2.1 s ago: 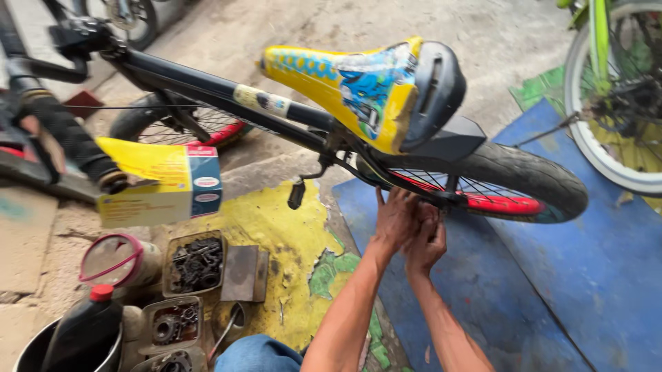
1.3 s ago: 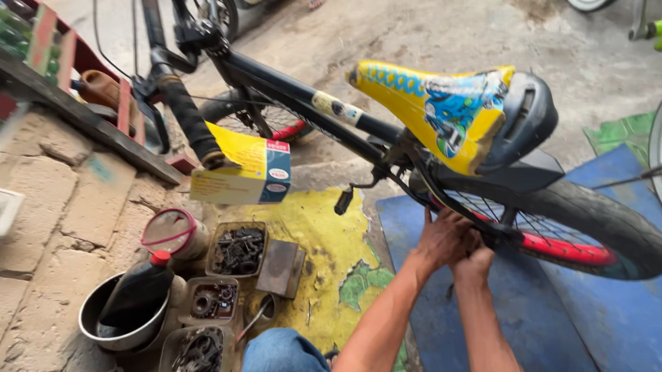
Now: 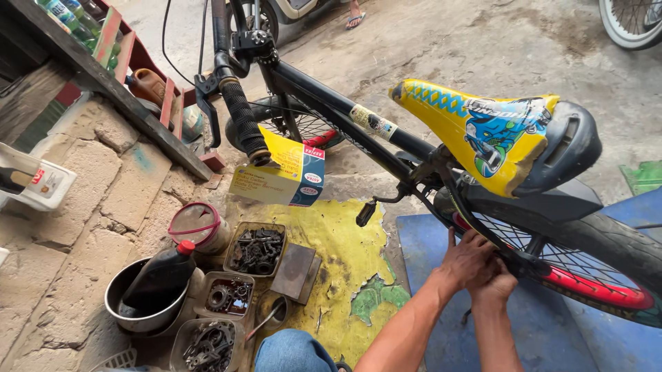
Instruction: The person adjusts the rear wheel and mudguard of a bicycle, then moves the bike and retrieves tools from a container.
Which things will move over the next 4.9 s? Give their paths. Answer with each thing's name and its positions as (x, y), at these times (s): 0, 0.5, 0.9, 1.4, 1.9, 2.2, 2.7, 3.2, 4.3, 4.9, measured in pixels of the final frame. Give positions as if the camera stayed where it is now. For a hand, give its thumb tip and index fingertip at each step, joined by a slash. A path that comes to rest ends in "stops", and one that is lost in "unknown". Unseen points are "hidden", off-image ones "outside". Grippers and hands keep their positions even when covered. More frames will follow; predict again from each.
black child's bicycle with yellow saddle and red rims: (430, 168) (430, 168) (430, 168) (430, 168) (430, 168) (430, 168) (400, 191) (401, 192) (398, 222) (402, 227)
small reddish rag: (494, 265) (509, 310) (526, 369) (425, 321) (353, 254) (346, 224) (375, 204) (364, 204) (355, 237) (347, 246)
left hand: (504, 261)/(510, 236) (520, 317)/(527, 285) (513, 361)/(517, 337) (404, 291)/(400, 286) (349, 242)/(359, 250) (346, 208)/(345, 214) (378, 188)/(380, 201) (363, 203)/(364, 206) (357, 227)/(363, 228) (350, 229)/(361, 235)
right hand: (503, 243)/(495, 221) (520, 281)/(504, 249) (533, 329)/(535, 331) (436, 316)/(434, 297) (366, 317)/(365, 293) (439, 289)/(419, 290) (388, 150)/(398, 140) (416, 160)/(421, 150) (422, 237)/(431, 213) (392, 260)/(431, 195)

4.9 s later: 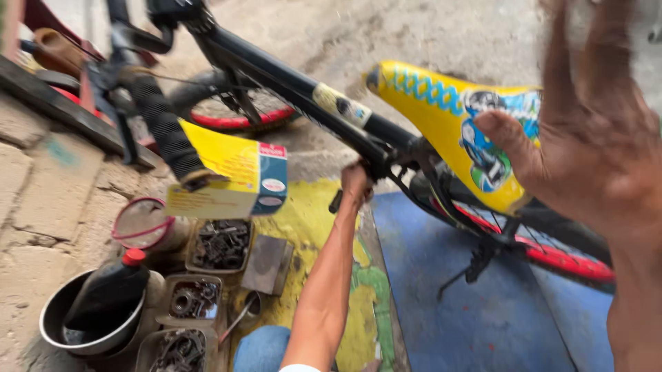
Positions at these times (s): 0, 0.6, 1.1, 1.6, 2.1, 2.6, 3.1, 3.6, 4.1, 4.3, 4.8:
black child's bicycle with yellow saddle and red rims: (405, 155) (411, 150) (414, 158) (402, 161) (402, 161) (402, 161) (402, 161) (388, 140) (378, 137) (385, 144) (391, 145)
small reddish rag: (362, 169) (289, 114) (374, 130) (456, 222) (541, 315) outside hidden hidden hidden hidden hidden
left hand: (364, 150)/(377, 156) (287, 109)/(292, 100) (395, 158)/(391, 140) (469, 247)/(471, 232) (548, 304)/(539, 297) outside outside (660, 168)/outside (650, 163)/outside (641, 162)/outside (660, 153)/outside
right hand: (483, 121)/(552, 14) (447, 110)/(440, 105) (450, 123)/(464, 124) outside (549, 330)/(551, 298) outside (627, 249)/(612, 245) (626, 241)/(616, 239) (616, 237)/(614, 238) (606, 232)/(599, 232) (613, 232)/(613, 234)

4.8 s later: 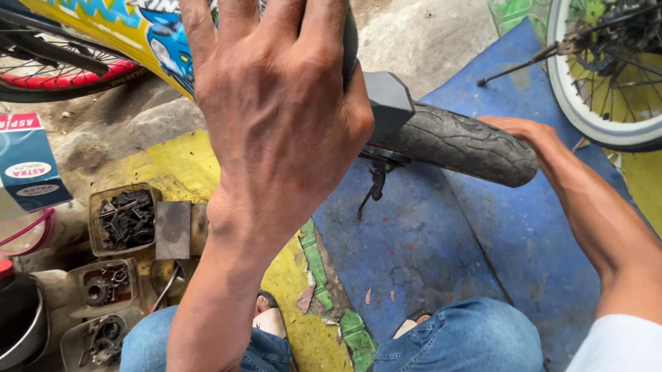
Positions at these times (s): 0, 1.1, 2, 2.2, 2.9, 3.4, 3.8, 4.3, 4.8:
black child's bicycle with yellow saddle and red rims: (189, 93) (150, 122) (192, 101) (183, 96) (139, 75) (88, 42) (130, 67) (136, 83) (136, 83)
small reddish rag: hidden (466, 265) (393, 168) (368, 168) (385, 152) (374, 133) (351, 134) (345, 137) (362, 144)
left hand: (318, 62)/outside (194, 159)/(200, 148) (260, 102)/(261, 67) (256, 94)/(254, 56) (216, 53)/(207, 15) outside (204, 33)/(206, 17) (236, 68)/(231, 40) (347, 126)/(353, 82)
right hand: (461, 148)/(466, 148) (487, 231)/(473, 222) (415, 157)/(406, 162) (389, 152)/(385, 150) (411, 134)/(401, 145) (387, 133)/(398, 131) (355, 136)/(356, 129) (355, 127)/(360, 122) (384, 130)/(386, 121)

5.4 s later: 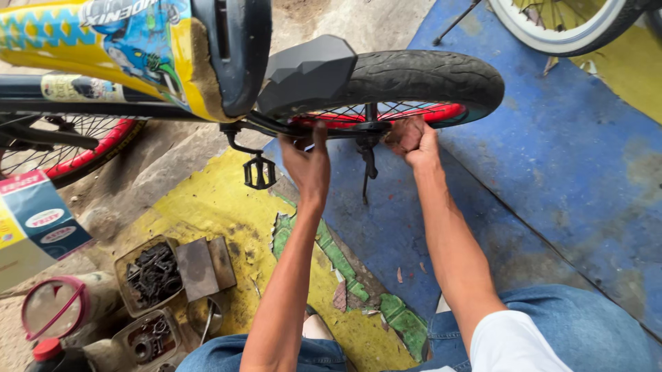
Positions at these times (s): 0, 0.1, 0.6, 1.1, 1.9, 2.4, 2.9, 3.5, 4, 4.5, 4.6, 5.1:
black child's bicycle with yellow saddle and red rims: (230, 116) (230, 116) (231, 112) (235, 74) (254, 63) (253, 68) (255, 67) (259, 69) (259, 40) (259, 39) (261, 44) (259, 45)
small reddish rag: (403, 135) (407, 134) (421, 124) (439, 96) (398, 97) (396, 100) (409, 100) (428, 95) (452, 78) (452, 86) (449, 84) (422, 89)
left hand: (314, 124)/(305, 126) (312, 120)/(306, 123) (316, 115)/(308, 118) (318, 88)/(311, 93) (321, 76)/(316, 80) (321, 80)/(314, 82) (325, 81)/(318, 84) (336, 78)/(326, 83) (344, 55)/(333, 62) (337, 59)/(323, 62) (337, 61)/(324, 64) (339, 62)/(328, 66)
right hand: (416, 103)/(409, 104) (419, 99)/(412, 101) (448, 91)/(433, 93) (449, 88)/(457, 77) (407, 82)/(410, 79) (399, 85)/(399, 78) (427, 77)/(415, 70) (448, 64)/(440, 60) (480, 46)/(475, 41) (476, 67)/(477, 63) (471, 65)/(478, 64) (433, 66)/(440, 57)

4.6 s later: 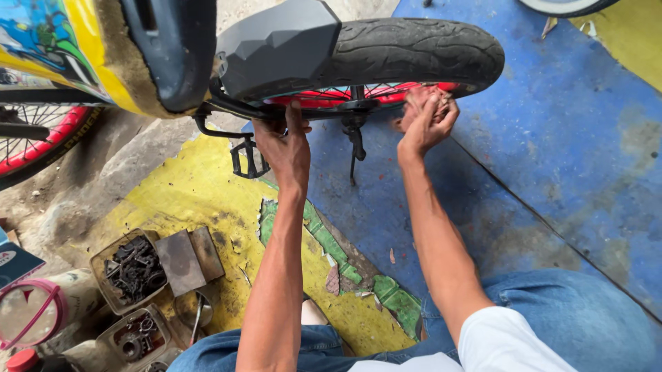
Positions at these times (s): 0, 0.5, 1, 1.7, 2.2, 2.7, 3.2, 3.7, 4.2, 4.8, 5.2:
black child's bicycle with yellow saddle and red rims: (203, 101) (201, 104) (207, 107) (200, 106) (193, 103) (190, 96) (183, 103) (188, 99) stops
small reddish rag: (418, 107) (390, 115) (404, 123) (412, 121) (502, 93) outside (446, 125) (393, 105) (395, 98) (397, 104) (395, 111)
left hand: (294, 102)/(281, 101) (297, 103)/(286, 103) (300, 107)/(290, 107) (298, 108)/(285, 107) (306, 104)/(298, 103) (303, 91)/(295, 97) (290, 103)/(280, 99) (296, 99)/(287, 97) stops
right hand: (439, 90)/(447, 86) (400, 93)/(407, 81) (420, 99)/(420, 91) (435, 101)/(428, 109) (570, 41)/(522, 27) outside (484, 115)/(478, 87) (395, 99)/(396, 88) (411, 84)/(410, 74) (416, 78)/(410, 71) (415, 87)/(403, 88)

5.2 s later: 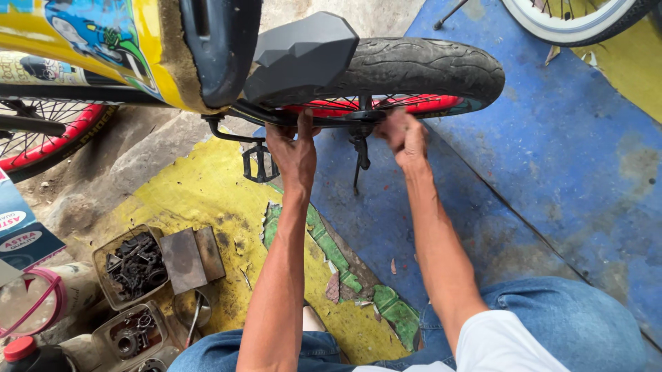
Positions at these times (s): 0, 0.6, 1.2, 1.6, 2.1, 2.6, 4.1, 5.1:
small reddish rag: (391, 126) (509, 98) (517, 44) (513, 97) (398, 120) (421, 120) (467, 119) (431, 131)
left hand: (306, 109)/(296, 104) (308, 112)/(298, 109) (312, 109)/(301, 106) (310, 115)/(300, 112) (309, 116)/(297, 110) (309, 116)/(299, 113) (316, 114)/(303, 111) (315, 121)/(303, 117)
right hand: (409, 106)/(398, 106) (529, 82)/(512, 71) (555, 28)/(530, 17) (532, 105)/(521, 75) (421, 101)/(416, 111) (433, 109)/(443, 105) (501, 83)/(489, 70) (460, 127)/(466, 115)

